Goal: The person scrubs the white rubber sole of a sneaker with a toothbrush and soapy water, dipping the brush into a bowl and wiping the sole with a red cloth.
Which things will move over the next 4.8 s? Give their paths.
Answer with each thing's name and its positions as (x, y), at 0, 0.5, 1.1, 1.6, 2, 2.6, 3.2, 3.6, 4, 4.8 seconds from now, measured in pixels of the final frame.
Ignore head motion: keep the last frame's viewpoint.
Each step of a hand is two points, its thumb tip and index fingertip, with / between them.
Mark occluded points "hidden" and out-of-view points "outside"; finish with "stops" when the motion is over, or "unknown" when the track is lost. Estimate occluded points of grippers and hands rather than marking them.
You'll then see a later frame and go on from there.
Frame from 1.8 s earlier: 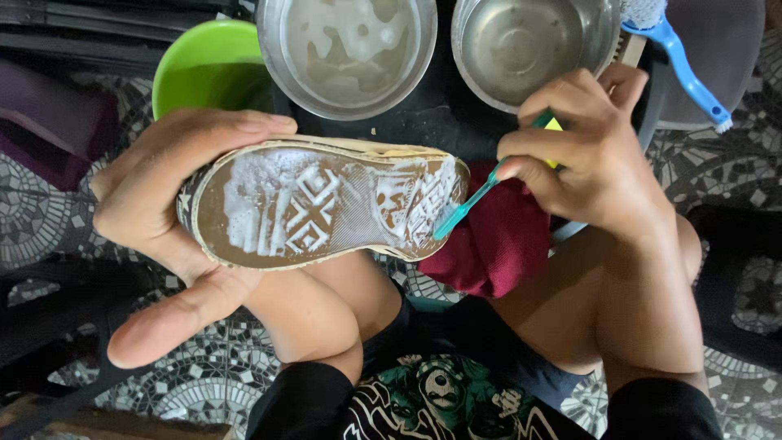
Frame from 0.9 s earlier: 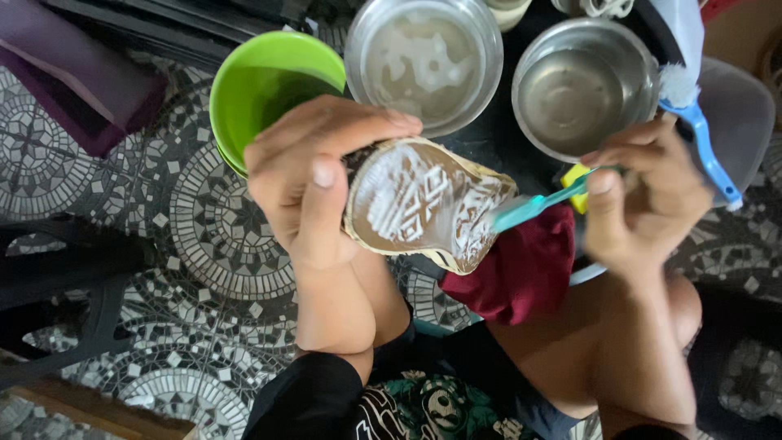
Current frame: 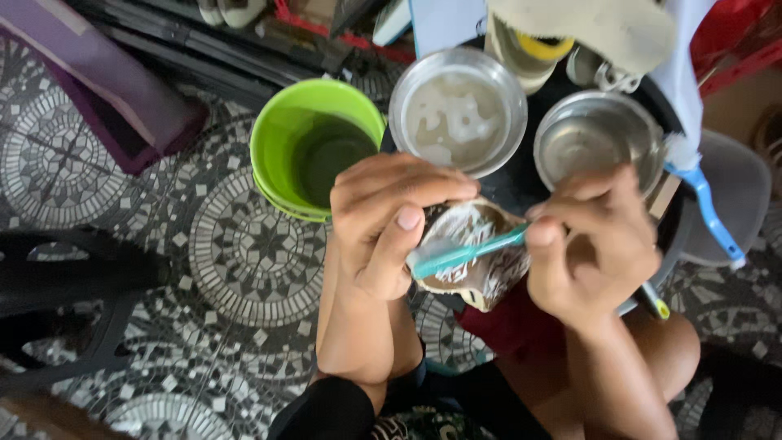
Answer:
sneaker with brown rubber sole: (472, 251) (471, 257) (493, 261) (619, 260) (678, 265) (672, 247) (668, 249) (674, 260) (662, 253) (669, 260)
teal toothbrush: (503, 240) (536, 210) (535, 238) (684, 222) (692, 247) (728, 237) (765, 243) (779, 255) (693, 268) (774, 270)
left hand: (412, 215)/(469, 191) (410, 211)/(468, 190) (434, 217)/(491, 197) (624, 196)/(634, 189) (692, 197)/(694, 182) (677, 162)/(705, 157) (667, 171)/(696, 168) (665, 187)/(699, 188) (653, 179)/(688, 181) (662, 196)/(693, 197)
right hand: (537, 224)/(534, 212) (575, 200)/(564, 204) (580, 219)/(572, 210) (764, 221)/(725, 205) (766, 242)/(732, 226) outside/(773, 238) outside outside (766, 270)/(740, 247) outside

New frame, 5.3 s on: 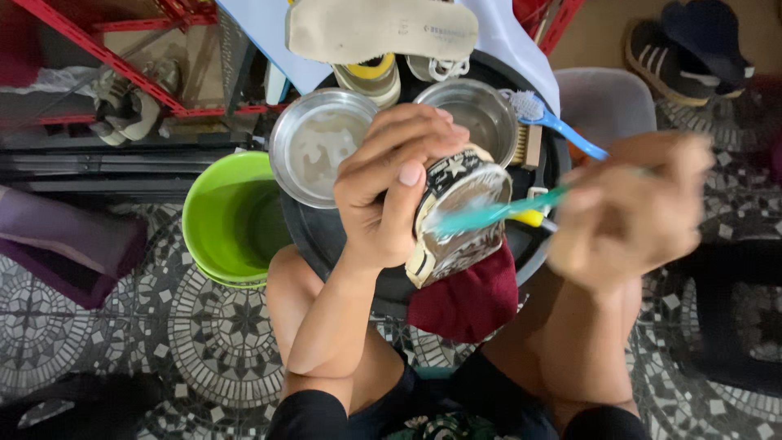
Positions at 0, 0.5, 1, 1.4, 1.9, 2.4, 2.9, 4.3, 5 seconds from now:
sneaker with brown rubber sole: (458, 218) (454, 213) (459, 216) (461, 218) (461, 217) (448, 208) (449, 204) (414, 211) (411, 283)
teal toothbrush: (525, 205) (511, 228) (502, 237) (543, 223) (522, 235) (543, 208) (566, 187) (482, 181) (467, 184)
left hand: (414, 169)/(458, 146) (412, 165)/(460, 146) (415, 168)/(464, 154) (418, 167)/(466, 154) (420, 171)/(469, 157) (407, 161)/(454, 144) (404, 153)/(450, 135) (377, 131)/(426, 125) (377, 147)/(403, 151)
right hand: (591, 177)/(579, 190) (535, 218)/(538, 203) (519, 219)/(518, 212) (594, 212)/(599, 193) (544, 223)/(545, 203) (584, 189)/(575, 175) (612, 184)/(615, 160) (500, 168)/(503, 174) (498, 150)/(503, 147)

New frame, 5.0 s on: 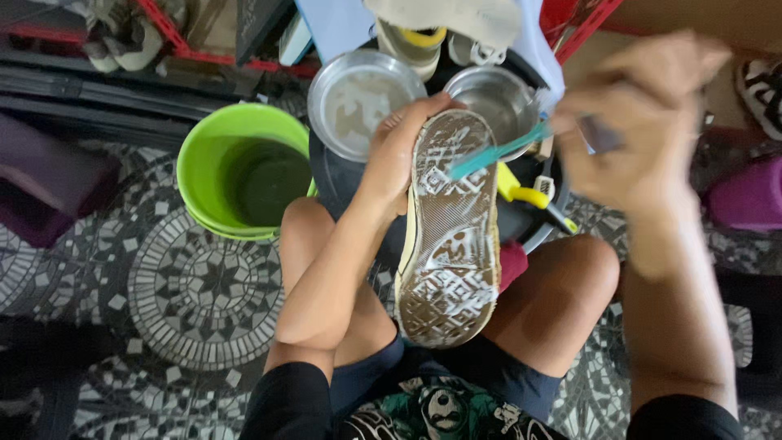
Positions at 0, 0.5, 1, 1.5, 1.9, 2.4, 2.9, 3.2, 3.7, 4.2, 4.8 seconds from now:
sneaker with brown rubber sole: (448, 230) (436, 233) (437, 244) stops
teal toothbrush: (523, 141) (491, 136) (482, 161) (466, 166) (475, 159) (462, 177) (481, 151) (480, 152) (469, 164) (477, 160) (472, 166)
left hand: (442, 99)/(463, 108) (445, 136)/(453, 148) (451, 150)/(462, 160) (445, 155)/(456, 164) (444, 159)/(456, 164) (442, 160)/(455, 164) (444, 157)/(453, 164) (444, 158)/(453, 163) (445, 161)/(454, 170) stops
right hand: (561, 112)/(561, 112) (502, 114)/(504, 119) (488, 141)/(492, 154) (477, 149)/(479, 162) (485, 140)/(488, 153) (473, 164)/(470, 173) (492, 129)/(496, 140) (492, 129)/(495, 148) (481, 149)/(479, 160) (485, 141)/(489, 149) (489, 149)/(487, 162)

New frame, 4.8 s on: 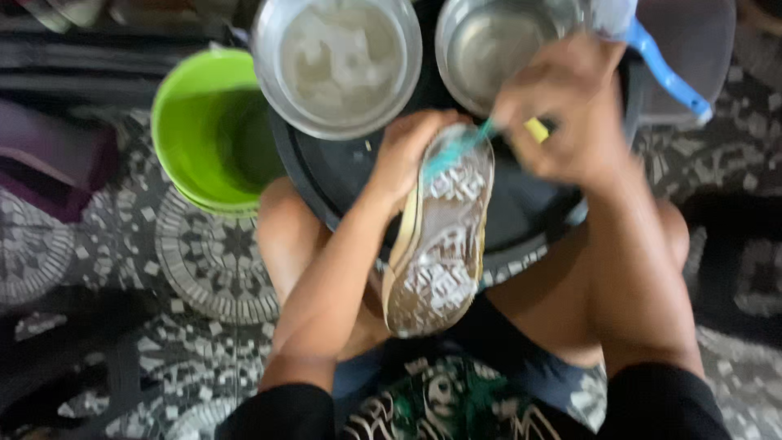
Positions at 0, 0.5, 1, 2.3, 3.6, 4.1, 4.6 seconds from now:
teal toothbrush: (483, 131) (490, 119) (474, 136) (468, 145) (530, 134) (513, 169) (521, 133)
right hand: (508, 104)/(504, 124) (505, 87)/(510, 106) (497, 114)/(489, 127) (480, 125)/(476, 138) (543, 101)/(549, 116) (515, 141)/(522, 159) (534, 96)/(540, 109)

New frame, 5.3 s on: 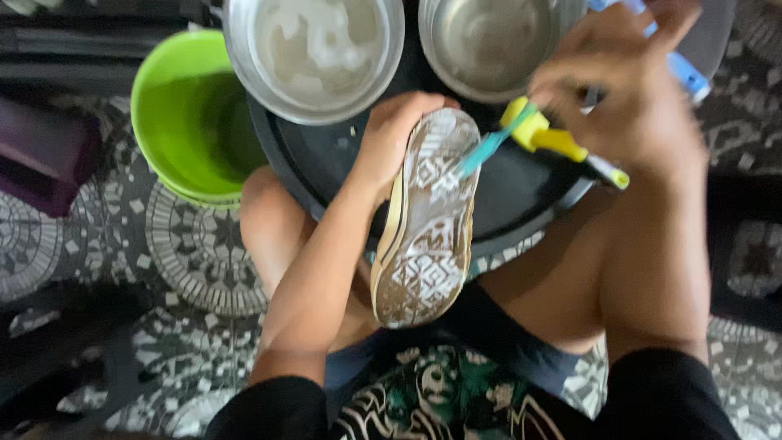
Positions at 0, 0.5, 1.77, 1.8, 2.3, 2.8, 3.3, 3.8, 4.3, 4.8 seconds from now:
teal toothbrush: (516, 122) (497, 152) (487, 155) (480, 161) (512, 127) (485, 153) (502, 140) (505, 135) (479, 158) (504, 125)
right hand: (534, 87)/(531, 98) (505, 119)/(505, 136) (498, 126)/(502, 133) (477, 141)/(491, 144) (512, 99)/(523, 101) (486, 133)/(497, 131) (520, 104)/(511, 119) (521, 103)/(515, 109) (481, 131)/(491, 141) (535, 82)/(517, 103)

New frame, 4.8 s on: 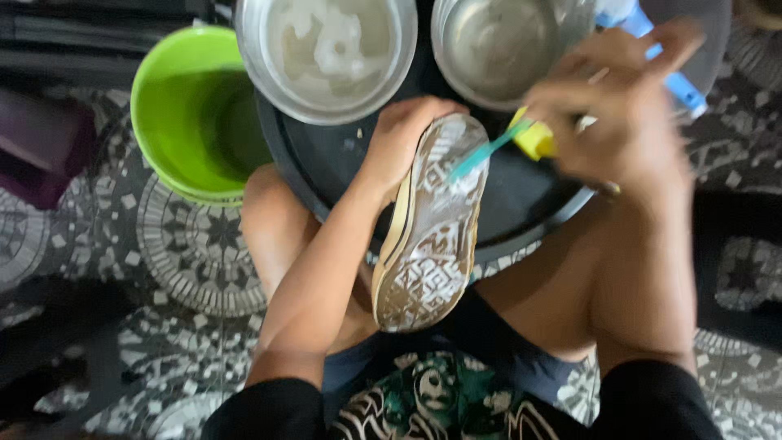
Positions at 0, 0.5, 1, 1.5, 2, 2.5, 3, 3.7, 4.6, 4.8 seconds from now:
teal toothbrush: (513, 131) (505, 140) (517, 125) (515, 125) (504, 140) (532, 122) (532, 134) (547, 118) (536, 124) (543, 122)
right hand: (545, 91)/(527, 110) (519, 107)/(514, 127) (535, 86)/(535, 105) (529, 92)/(531, 105) (512, 104)/(515, 130) (542, 82)/(548, 103) (541, 90)/(548, 121) (556, 88)/(571, 94) (547, 87)/(550, 111) (547, 90)/(558, 101)

